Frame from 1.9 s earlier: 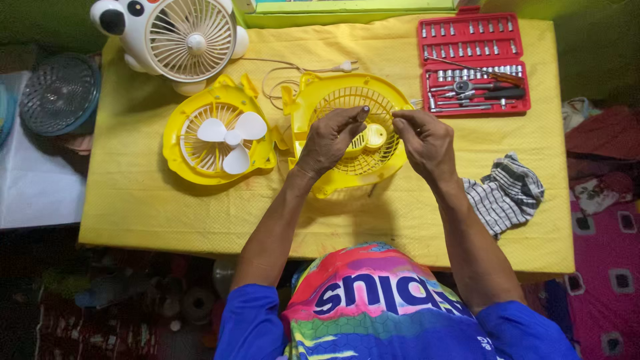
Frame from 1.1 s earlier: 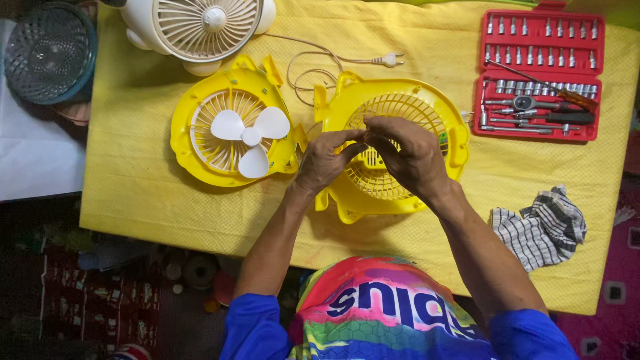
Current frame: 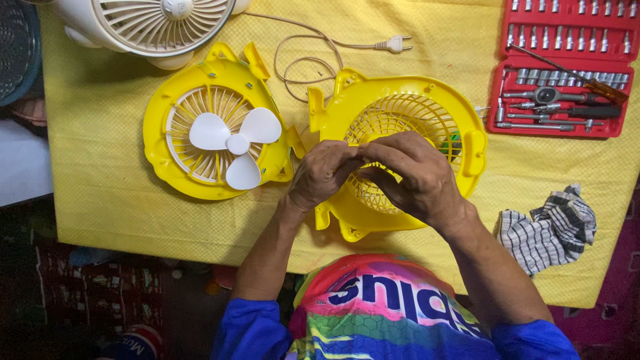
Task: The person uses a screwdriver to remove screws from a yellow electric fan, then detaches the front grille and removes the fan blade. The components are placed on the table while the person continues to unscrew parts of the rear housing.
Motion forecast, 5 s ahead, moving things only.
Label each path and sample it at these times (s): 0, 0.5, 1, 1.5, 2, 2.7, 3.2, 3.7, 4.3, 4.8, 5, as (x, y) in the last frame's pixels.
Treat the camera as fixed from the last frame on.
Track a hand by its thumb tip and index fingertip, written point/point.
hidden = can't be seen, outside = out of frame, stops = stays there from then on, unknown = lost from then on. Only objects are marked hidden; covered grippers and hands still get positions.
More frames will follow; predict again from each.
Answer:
thin motor wires: (358, 153) (360, 156) (365, 159) stops

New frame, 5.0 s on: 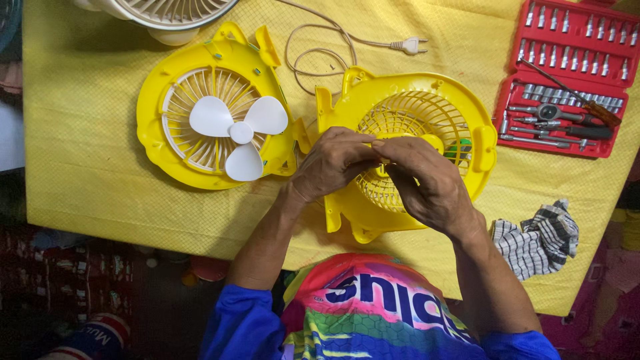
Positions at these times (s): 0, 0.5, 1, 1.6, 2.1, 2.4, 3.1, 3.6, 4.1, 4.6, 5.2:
thin motor wires: (381, 157) (380, 158) (384, 155) (383, 149) (381, 149) (374, 151) (363, 148) (370, 151) (368, 150) (375, 150) (374, 153)
left hand: (375, 168)/(379, 151) (376, 166)/(377, 152) (376, 164)/(380, 150) (374, 156)/(376, 145) (372, 155)/(376, 146) (371, 157)/(374, 146) (368, 154)/(367, 141) (373, 154)/(366, 145) (373, 151)/(366, 143) (375, 151)/(365, 147) (375, 156)/(366, 145)
right hand: (384, 172)/(378, 148) (384, 169)/(380, 146) (391, 165)/(388, 147) (387, 156)/(390, 139) (378, 158)/(388, 139) (374, 159)/(380, 144) (374, 166)/(360, 144) (374, 158)/(369, 135) (370, 161)/(363, 135) (374, 160)/(367, 137) (378, 165)/(375, 142)

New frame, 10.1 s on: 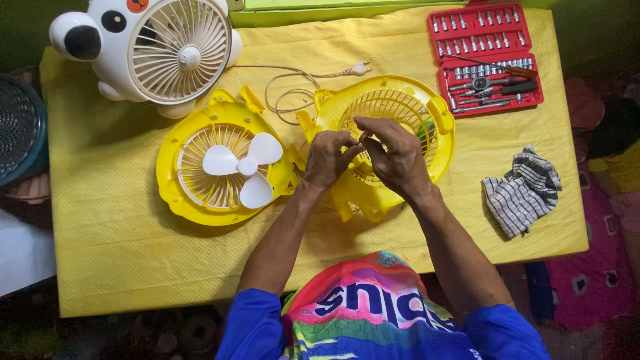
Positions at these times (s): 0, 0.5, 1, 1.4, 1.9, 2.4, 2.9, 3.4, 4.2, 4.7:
right hand: (362, 141)/(360, 118) (365, 140)/(361, 118) (359, 138)/(370, 118) (364, 136)/(370, 119) (362, 136)/(367, 113) (361, 139)/(364, 115) (365, 139)/(364, 115) (372, 145)/(374, 123) (362, 151)/(370, 129) (363, 151)/(367, 131)

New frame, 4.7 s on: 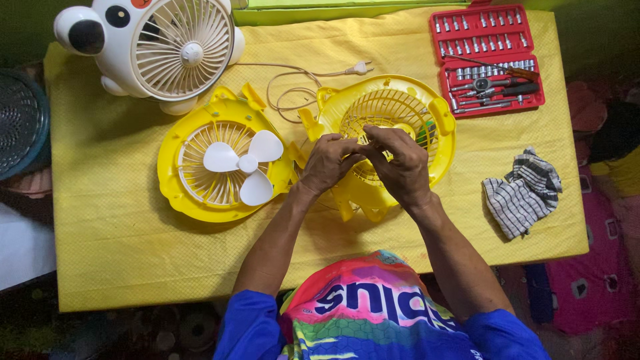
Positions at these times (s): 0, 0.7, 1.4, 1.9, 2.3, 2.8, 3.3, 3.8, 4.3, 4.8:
yellow rear fan housing: (382, 142) (382, 142) (382, 142) (379, 144) (383, 151) (391, 152) stops
thin motor wires: (365, 144) (366, 145) (366, 144) (410, 141) (417, 147) (424, 155) (452, 154) (456, 149) (452, 146) (452, 143)
left hand: (364, 157)/(365, 148) (365, 158)/(359, 151) (365, 155)/(358, 149) (372, 211)/(368, 187) (363, 193)/(353, 177) (385, 173)/(386, 164) (437, 163)/(442, 150) (440, 160)/(441, 150) stops
right hand: (363, 148)/(368, 128) (365, 153)/(364, 127) (367, 150)/(363, 129) (431, 133)/(445, 108) (438, 139)/(455, 116) (457, 148)/(472, 128) (466, 152)/(476, 133) (467, 147)/(475, 128) (462, 144)/(471, 123) (462, 143)/(471, 121)

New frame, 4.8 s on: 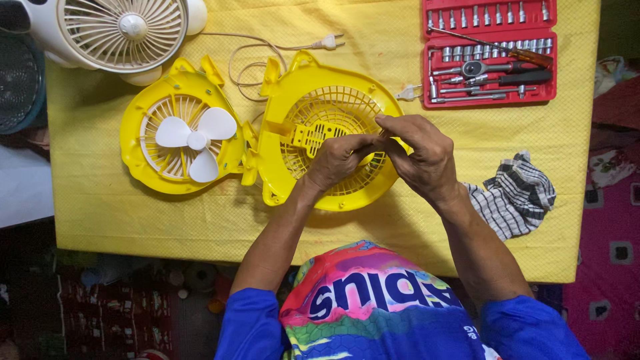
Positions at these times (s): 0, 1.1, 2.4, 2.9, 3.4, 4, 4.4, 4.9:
right hand: (380, 140)/(381, 119) (375, 149)/(384, 127) (381, 152)/(374, 129) (383, 155)/(375, 134) (383, 153)/(375, 128) (386, 150)/(378, 124) (384, 155)/(379, 125) (381, 150)/(380, 127)

